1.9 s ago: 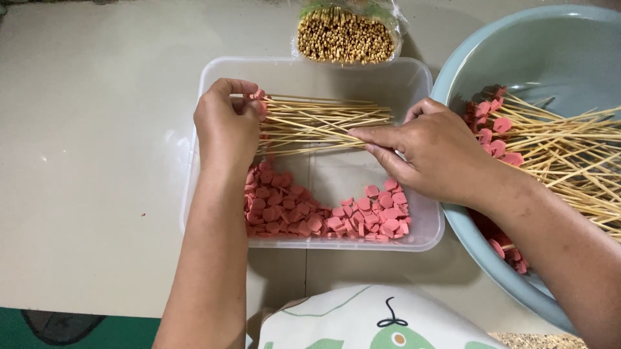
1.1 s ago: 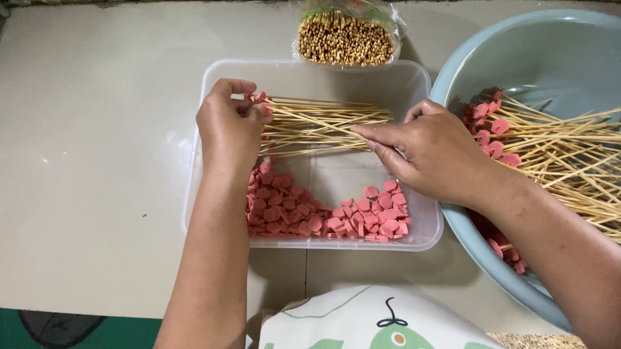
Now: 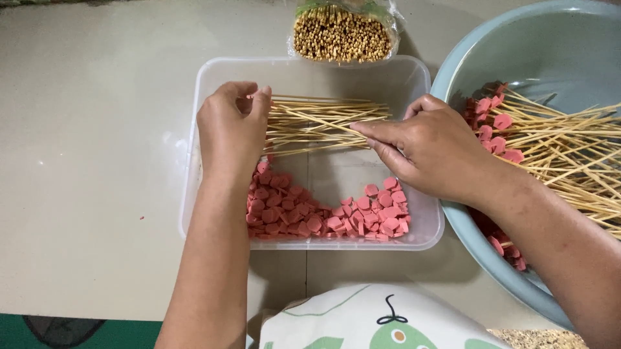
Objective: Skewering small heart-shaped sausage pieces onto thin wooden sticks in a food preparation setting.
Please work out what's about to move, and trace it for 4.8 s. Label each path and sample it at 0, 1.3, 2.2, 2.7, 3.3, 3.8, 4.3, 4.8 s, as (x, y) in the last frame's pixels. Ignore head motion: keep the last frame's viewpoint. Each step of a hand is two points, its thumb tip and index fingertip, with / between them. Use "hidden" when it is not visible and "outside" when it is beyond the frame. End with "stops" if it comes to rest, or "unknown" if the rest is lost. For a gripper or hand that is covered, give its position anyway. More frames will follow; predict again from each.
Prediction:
thin wooden skewer: (328, 122) (330, 122) (321, 90) (330, 110) hidden hidden hidden hidden
left hand: (263, 88)/(257, 88) (292, 111)/(285, 84) (248, 116)/(268, 99) (272, 116)/(284, 104) (324, 56)/(330, 56) (330, 68)/(336, 79) (375, 136)/(370, 147) (392, 191)/(354, 192)
right hand: (376, 143)/(351, 127) (376, 141)/(351, 121) (370, 140)/(358, 133) (360, 157)/(349, 149) (361, 164)/(372, 174) (367, 158)/(364, 165) (370, 77)/(354, 64) (360, 113)/(351, 79)

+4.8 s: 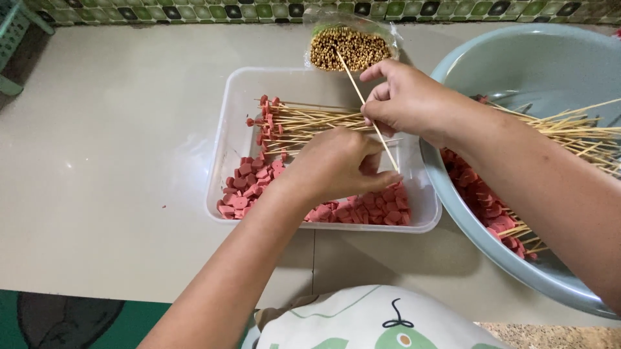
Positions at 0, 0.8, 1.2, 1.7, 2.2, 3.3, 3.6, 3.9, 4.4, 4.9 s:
thin wooden skewer: (369, 112) (348, 162) (329, 157) (327, 132) (334, 142) (329, 139) stops
left hand: (394, 176)/(361, 176) (358, 205)/(357, 189) (345, 209)/(349, 191) (339, 160)/(339, 144) (280, 102)/(277, 92) (271, 94)/(264, 90) (272, 98)/(261, 92) (272, 98)/(257, 91) stops
right hand: (366, 110)/(359, 84) (355, 167)/(325, 161) (346, 163)/(320, 155) (353, 149)/(322, 124) (357, 155)/(326, 134) stops

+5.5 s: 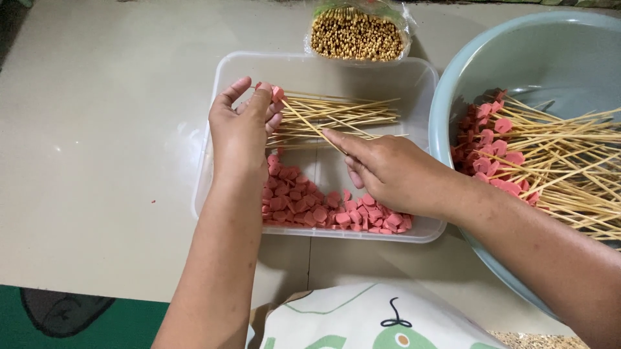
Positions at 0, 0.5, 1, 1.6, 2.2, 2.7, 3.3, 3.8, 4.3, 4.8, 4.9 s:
thin wooden skewer: hidden hidden hidden hidden hidden hidden hidden hidden (343, 105) (354, 104) (356, 105)
left hand: (269, 86)/(251, 83) (272, 89)/(260, 86) (298, 100)/(272, 93) (311, 103)/(318, 104) (296, 126)/(305, 135) (333, 40)/(295, 68) (312, 51)/(314, 57) (307, 56)/(310, 62) (330, 88)/(326, 91) (352, 112)/(359, 122) (354, 118)/(361, 129)
right hand: (358, 161)/(322, 134) (358, 161)/(324, 136) (359, 156)/(326, 132) (378, 149)/(347, 150) (361, 148)/(341, 147) (355, 148)/(339, 149) (348, 154)/(335, 154) (349, 153)/(335, 151) (354, 110)/(340, 112) (331, 74)/(326, 83) (334, 78)/(329, 86)

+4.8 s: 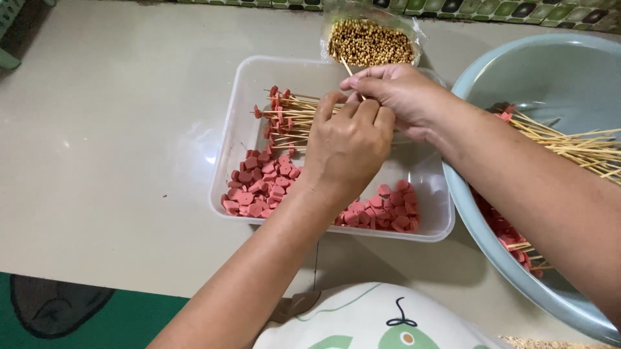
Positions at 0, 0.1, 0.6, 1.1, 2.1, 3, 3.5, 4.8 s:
thin wooden skewer: (371, 107) (372, 108) (365, 108) (352, 127) (338, 139) stops
left hand: (370, 113)/(376, 123) (371, 119)/(377, 130) (379, 208)/(365, 198) (367, 205)/(360, 196) (359, 178)/(357, 186) (300, 99)/(307, 89) (293, 98)/(282, 88) (291, 97)/(274, 87)
right hand: (349, 79)/(344, 87) (352, 83)/(346, 90) (363, 117)/(357, 119) (368, 157)/(357, 165) (377, 180)/(353, 149) (393, 181)/(349, 134) (391, 183)/(349, 136) (388, 187)/(349, 141)

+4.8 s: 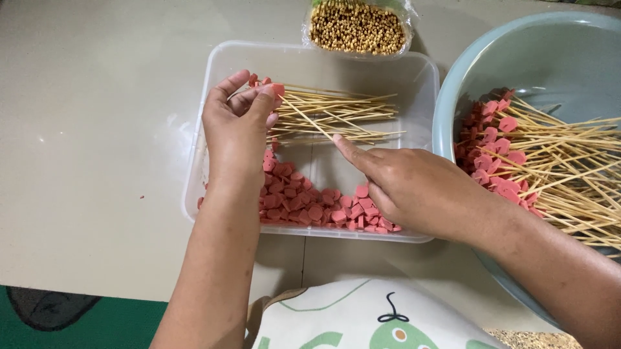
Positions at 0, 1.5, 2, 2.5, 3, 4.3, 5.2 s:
thin wooden skewer: (321, 131) hidden hidden (315, 92) hidden hidden hidden
left hand: (266, 88)/(248, 76) (306, 91)/(307, 92) (289, 130)/(293, 128) (265, 115)/(263, 128) (336, 65)/(322, 49) (320, 81)/(311, 77) (370, 159)/(359, 161)
right hand: (376, 185)/(333, 135) (373, 181)/(329, 141) (369, 171)/(339, 137) (362, 178)/(335, 166) (360, 182)/(341, 178) (372, 132)/(349, 114) (340, 100)/(334, 97)

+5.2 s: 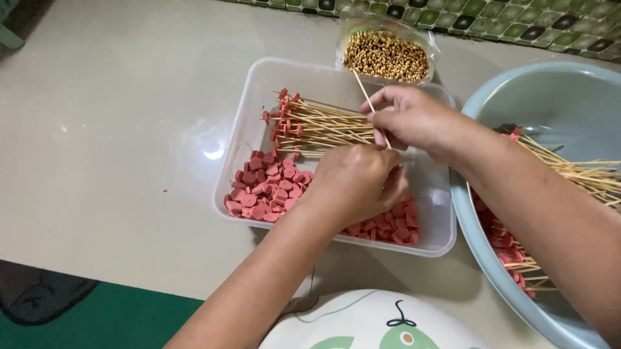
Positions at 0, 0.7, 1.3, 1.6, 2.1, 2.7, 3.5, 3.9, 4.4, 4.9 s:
thin wooden skewer: (376, 118) (378, 126) (353, 151) (353, 151) (367, 159) (355, 154) (353, 156) (360, 144) (355, 146) (351, 148)
left hand: (394, 174)/(383, 175) (376, 197)/(360, 189) (373, 206)/(369, 189) (373, 202)/(369, 187) (375, 201)/(368, 187) (371, 200)/(363, 188) (368, 194)/(353, 201) (339, 132)/(329, 150) (309, 109)/(315, 120) (309, 107)/(309, 117)
right hand: (368, 119)/(360, 116) (379, 149)/(379, 151) (391, 185)/(365, 161) (389, 181)/(366, 158) (399, 190)/(372, 158) (394, 190)/(369, 160) (392, 198)/(367, 159) (401, 199)/(375, 142) (394, 202)/(367, 146) (393, 202)/(364, 151)

